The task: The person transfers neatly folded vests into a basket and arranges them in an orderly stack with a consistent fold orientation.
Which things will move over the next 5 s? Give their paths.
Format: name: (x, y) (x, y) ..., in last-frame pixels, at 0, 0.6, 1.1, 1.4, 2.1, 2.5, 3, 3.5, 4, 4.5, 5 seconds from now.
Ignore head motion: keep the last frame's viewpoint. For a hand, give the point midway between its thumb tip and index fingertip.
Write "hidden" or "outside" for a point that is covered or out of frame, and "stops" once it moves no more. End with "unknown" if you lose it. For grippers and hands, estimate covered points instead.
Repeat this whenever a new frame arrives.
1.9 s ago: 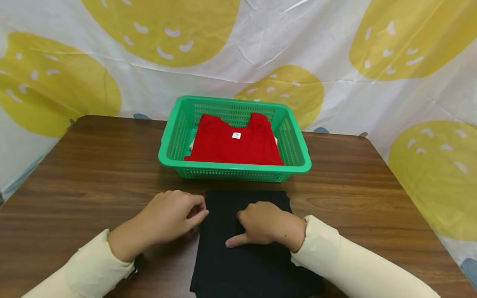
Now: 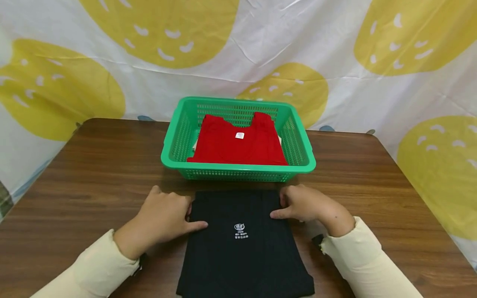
left hand: (196, 216) (199, 221) (200, 221) (199, 224) (206, 222) (205, 220) (209, 215) (210, 219) (210, 217) (208, 225) (200, 232)
right hand: (272, 208) (269, 211) (268, 211) (268, 212) (272, 212) (269, 210) (262, 200) (264, 201) (266, 210) (270, 223) (264, 220)

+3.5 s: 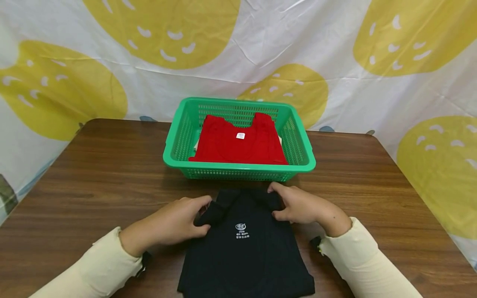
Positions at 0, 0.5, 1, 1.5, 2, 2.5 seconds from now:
folded black vest with white logo: (243, 240) (243, 240) (243, 241) (243, 242) (243, 235) (245, 215)
left hand: (211, 217) (211, 216) (209, 224) (201, 230) (212, 223) (208, 203)
right hand: (265, 201) (266, 209) (270, 222) (264, 219) (265, 208) (271, 186)

